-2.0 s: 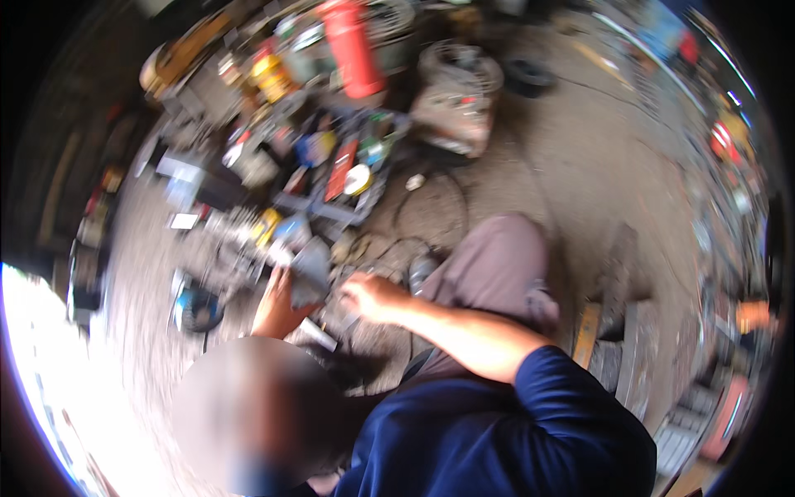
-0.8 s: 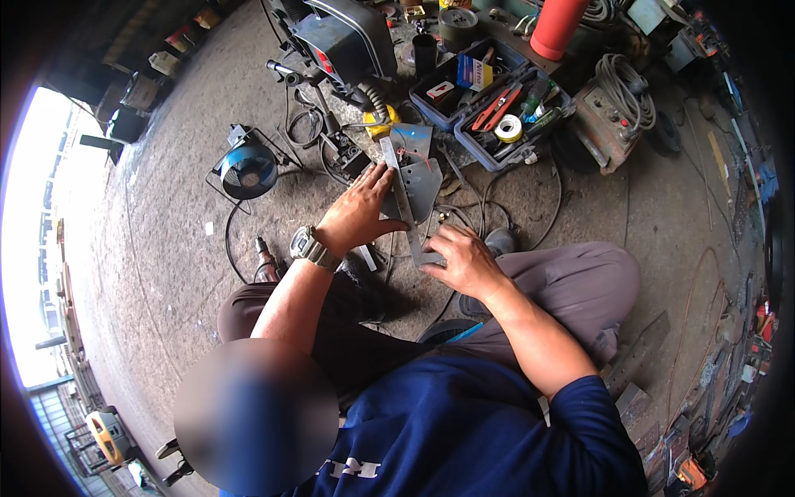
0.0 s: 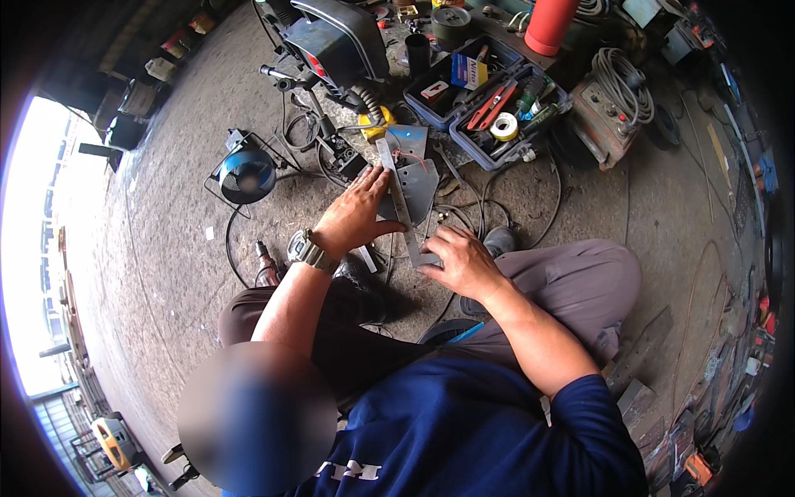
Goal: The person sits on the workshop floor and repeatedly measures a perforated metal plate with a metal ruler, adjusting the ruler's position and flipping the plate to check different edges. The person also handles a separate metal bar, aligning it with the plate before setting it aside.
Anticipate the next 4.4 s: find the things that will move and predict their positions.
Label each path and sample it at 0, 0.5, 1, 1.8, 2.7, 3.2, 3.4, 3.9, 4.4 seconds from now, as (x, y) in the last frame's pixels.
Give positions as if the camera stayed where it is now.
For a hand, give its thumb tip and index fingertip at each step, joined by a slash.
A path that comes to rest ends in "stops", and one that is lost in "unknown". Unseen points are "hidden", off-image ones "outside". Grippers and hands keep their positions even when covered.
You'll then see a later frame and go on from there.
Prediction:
right hand: (425, 270)/(432, 252) (419, 270)/(427, 252) (420, 270)/(427, 252) (406, 269)/(414, 245) (418, 236)/(418, 224) (420, 232)/(417, 216) (422, 231)/(418, 217) (422, 225)/(420, 208) (421, 223)/(422, 212)

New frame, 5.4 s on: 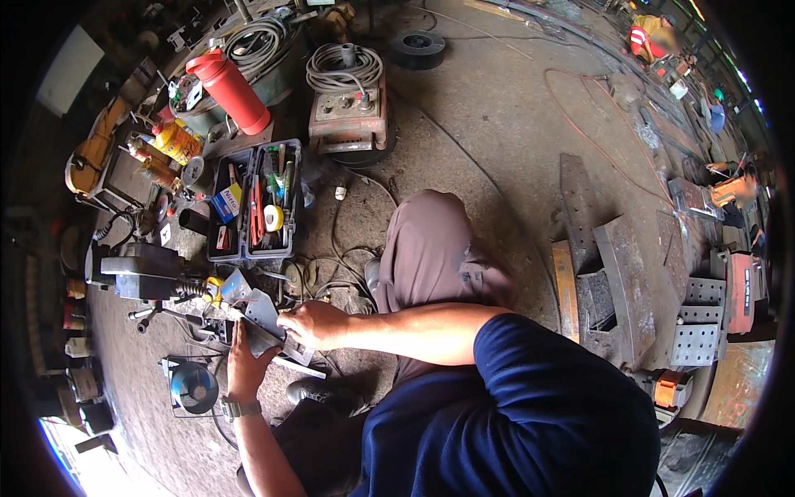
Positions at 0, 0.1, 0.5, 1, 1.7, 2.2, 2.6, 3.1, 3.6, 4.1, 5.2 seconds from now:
small gray marking stick: hidden hidden (263, 308) (256, 303) (267, 314) (275, 321) (277, 321) (288, 322) (292, 329) (292, 331) (290, 325)
right hand: (291, 334)/(286, 325) (291, 334)/(288, 324) (272, 322)/(275, 314) (264, 312)/(267, 308) (268, 322)/(271, 319) (281, 323)/(276, 317) (282, 322)/(275, 316) (294, 323)/(287, 315) (299, 331)/(290, 322) (299, 334)/(290, 324) (296, 328)/(288, 317)

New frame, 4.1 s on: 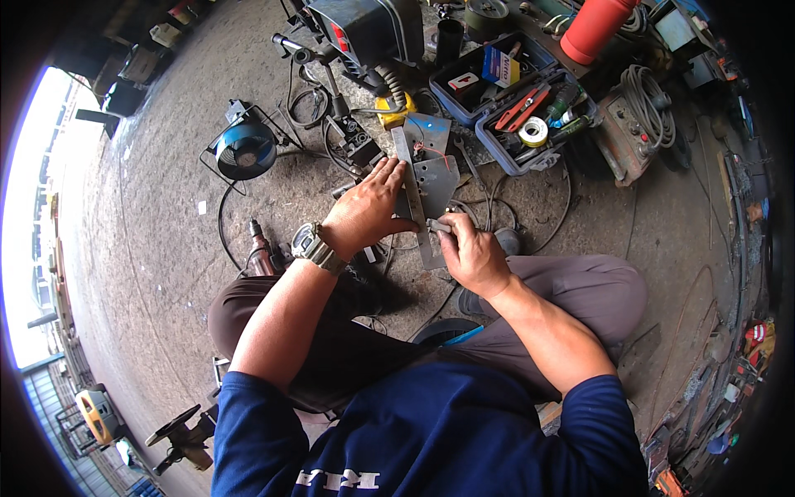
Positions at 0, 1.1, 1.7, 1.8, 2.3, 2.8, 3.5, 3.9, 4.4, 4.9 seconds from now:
L-shaped metal square ruler: (415, 204) hidden hidden (416, 204) (418, 205) (418, 206) (418, 205) (418, 205) (418, 206) (403, 228)
small gray marking stick: (440, 226) (446, 221) (447, 216) (446, 211) (426, 164) (426, 167) (430, 197) (433, 218) (449, 241) (422, 262)
right hand: (442, 235)/(447, 220) (448, 229)/(454, 214) (451, 223)/(454, 210) (449, 217)/(453, 205) (427, 166)/(431, 160) (427, 172)/(430, 164) (435, 206)/(437, 196) (440, 226)/(442, 219) (456, 247)/(458, 236) (428, 272)/(428, 257)

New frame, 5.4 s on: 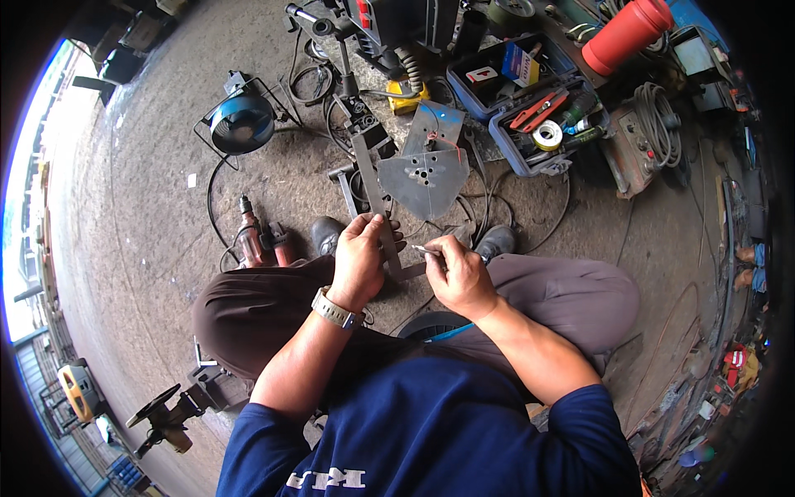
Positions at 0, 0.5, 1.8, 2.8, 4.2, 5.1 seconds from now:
L-shaped metal square ruler: (378, 211) (370, 206) (395, 220) stops
left hand: (379, 215)/(387, 217) (371, 212)/(380, 214) (395, 216)/(399, 216) (411, 216)/(405, 216) stops
right hand: (430, 258)/(432, 247) (433, 248)/(422, 242) (414, 280)/(422, 267) unknown

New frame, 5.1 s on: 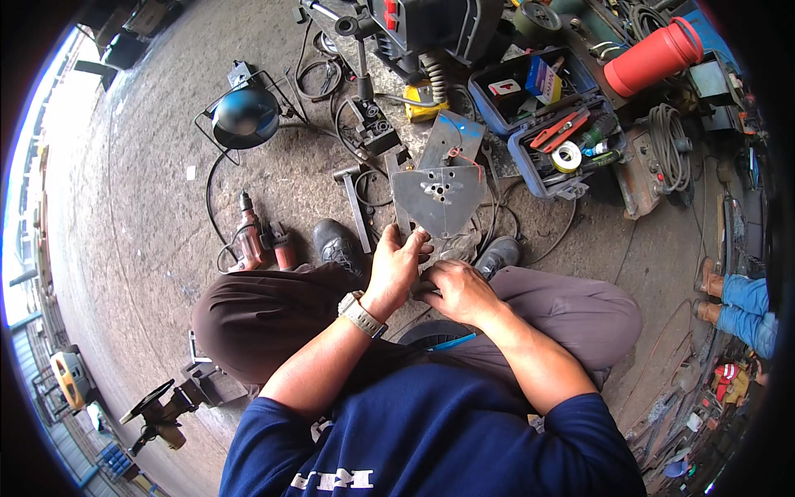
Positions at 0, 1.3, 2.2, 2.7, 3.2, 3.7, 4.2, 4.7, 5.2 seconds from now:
L-shaped metal square ruler: (405, 229) (405, 227) (418, 265) (421, 263) stops
left hand: (423, 230)/(417, 228) (426, 233)/(416, 227) (419, 223)/(404, 213) (431, 227)/(431, 213) stops
right hand: (424, 295)/(430, 284) (423, 295)/(430, 284) (426, 311)/(435, 298) (431, 313)/(440, 299) stops

